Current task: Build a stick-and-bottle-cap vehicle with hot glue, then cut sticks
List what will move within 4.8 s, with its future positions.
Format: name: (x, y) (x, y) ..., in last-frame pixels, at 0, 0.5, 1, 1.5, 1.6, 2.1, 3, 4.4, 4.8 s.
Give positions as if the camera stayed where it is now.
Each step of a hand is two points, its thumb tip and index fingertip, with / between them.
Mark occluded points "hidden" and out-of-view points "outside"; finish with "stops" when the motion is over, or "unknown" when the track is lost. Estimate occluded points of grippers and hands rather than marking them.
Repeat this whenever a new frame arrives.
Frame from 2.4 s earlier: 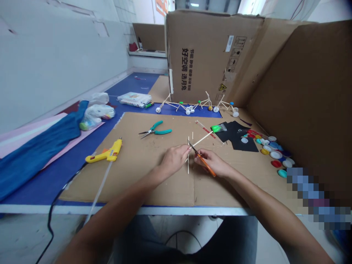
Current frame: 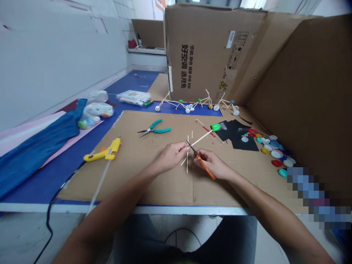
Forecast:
orange-handled scissors: (202, 161) (201, 162) (201, 161) (201, 161) (201, 161) (200, 161) (219, 150) (226, 157) (226, 157)
long wooden stick: (200, 139) (200, 138) (200, 139) (199, 138) (199, 138) (198, 137) (194, 133) (195, 151) (195, 151)
left hand: (188, 148)/(186, 155) (189, 147)/(187, 153) (189, 147)/(185, 154) (190, 145)/(187, 152) (190, 146)/(187, 153) (189, 145)/(187, 152) (185, 142)/(186, 148) (190, 154)/(187, 158) (190, 154)/(188, 160)
right hand: (193, 160)/(197, 162) (192, 160)/(197, 162) (191, 162)/(195, 161) (192, 161)/(195, 161) (193, 161)/(196, 162) (192, 161)/(194, 161) (216, 153)/(215, 148) (195, 153)/(195, 155) (195, 152)/(195, 155)

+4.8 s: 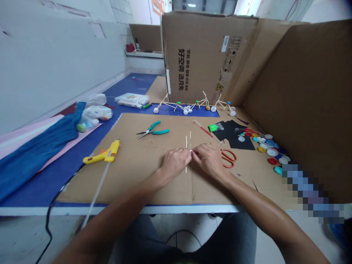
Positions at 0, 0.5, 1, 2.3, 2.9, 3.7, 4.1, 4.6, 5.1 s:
long wooden stick: (194, 151) (201, 149) (199, 154) stops
short wooden stick piece: (182, 161) (182, 161) (180, 161) (183, 152) (184, 151) (181, 152) (177, 150) stops
short wooden stick piece: hidden (185, 144) (178, 148) (181, 152) (183, 151) (181, 151) (178, 146) stops
left hand: (189, 154)/(187, 160) (184, 143)/(186, 148) (181, 146)/(181, 150) (186, 148)/(182, 153) (186, 148)/(184, 153) (184, 151)/(181, 153) (180, 149)/(177, 152) stops
right hand: (193, 152)/(194, 155) (200, 149)/(197, 151) (183, 164)/(183, 165) (182, 156)/(180, 146) (181, 156)/(180, 146) (180, 156)/(179, 148) (206, 148)/(203, 145) (204, 144)/(202, 141) (192, 138)/(189, 132)

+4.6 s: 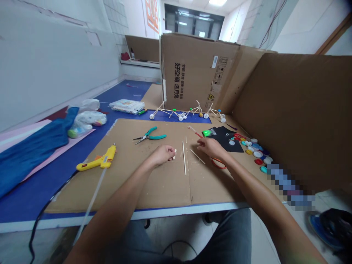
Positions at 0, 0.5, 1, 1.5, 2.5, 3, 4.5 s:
short wooden stick piece: (175, 155) (175, 154) (179, 153) (181, 157) (181, 158) (181, 158) (188, 146)
short wooden stick piece: (186, 140) (185, 138) (182, 144) (181, 147) (182, 152) (180, 152) (193, 142)
short wooden stick piece: (175, 152) (175, 151) (179, 151) (180, 155) (181, 156) (180, 157) (187, 144)
left hand: (177, 155)/(174, 157) (177, 153)/(174, 155) (182, 153)/(179, 155) (184, 156)/(181, 158) (186, 157)/(182, 158) (186, 156)/(181, 157) (189, 145)/(188, 144)
right hand: (199, 148)/(197, 145) (187, 142)/(185, 137) (181, 144)/(181, 142) (183, 151)/(183, 146) (183, 153)/(182, 152) (186, 153)/(182, 154) (198, 142)/(196, 143)

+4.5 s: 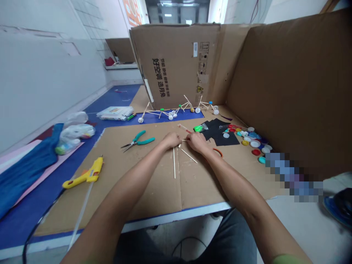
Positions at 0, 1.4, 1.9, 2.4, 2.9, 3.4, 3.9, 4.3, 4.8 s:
orange-handled scissors: (215, 152) (189, 135) (187, 133) (183, 143) (182, 145) (185, 141) (185, 142) stops
long wooden stick: (189, 155) (165, 145) (168, 147) (175, 151) (175, 152) (177, 156) (174, 160) (173, 154) (161, 142)
left hand: (181, 144)/(179, 143) (167, 147)/(167, 143) (170, 149)/(167, 149) (178, 152)/(176, 146) (178, 151)/(177, 147) (178, 158)/(178, 154) (177, 160)/(178, 158) (171, 155)/(173, 154) (173, 146)/(174, 150)
right hand: (189, 140)/(188, 141) (193, 140)/(189, 134) (186, 138)/(185, 133) (172, 148)/(179, 140) (172, 149)/(179, 142) (176, 146)/(183, 136) (177, 148)/(183, 138) (177, 149)/(184, 139) (171, 148)/(182, 141)

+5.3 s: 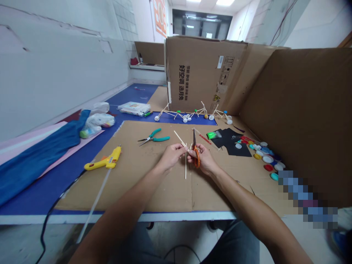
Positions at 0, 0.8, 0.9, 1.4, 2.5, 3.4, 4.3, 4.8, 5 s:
orange-handled scissors: (196, 150) (196, 151) (196, 151) (199, 150) (204, 158) (203, 159) (202, 160) stops
long wooden stick: (181, 142) (191, 153) (191, 154) (194, 152) (190, 151) stops
left hand: (189, 149)/(186, 152) (195, 164)/(191, 166) (195, 164)/(191, 166) (195, 160)/(192, 162) (190, 158)/(187, 160) (188, 159)/(188, 161) stops
right hand: (189, 152)/(194, 147) (190, 157)/(195, 148) (189, 157)/(195, 148) (190, 153)/(198, 146) (196, 164)/(199, 159) stops

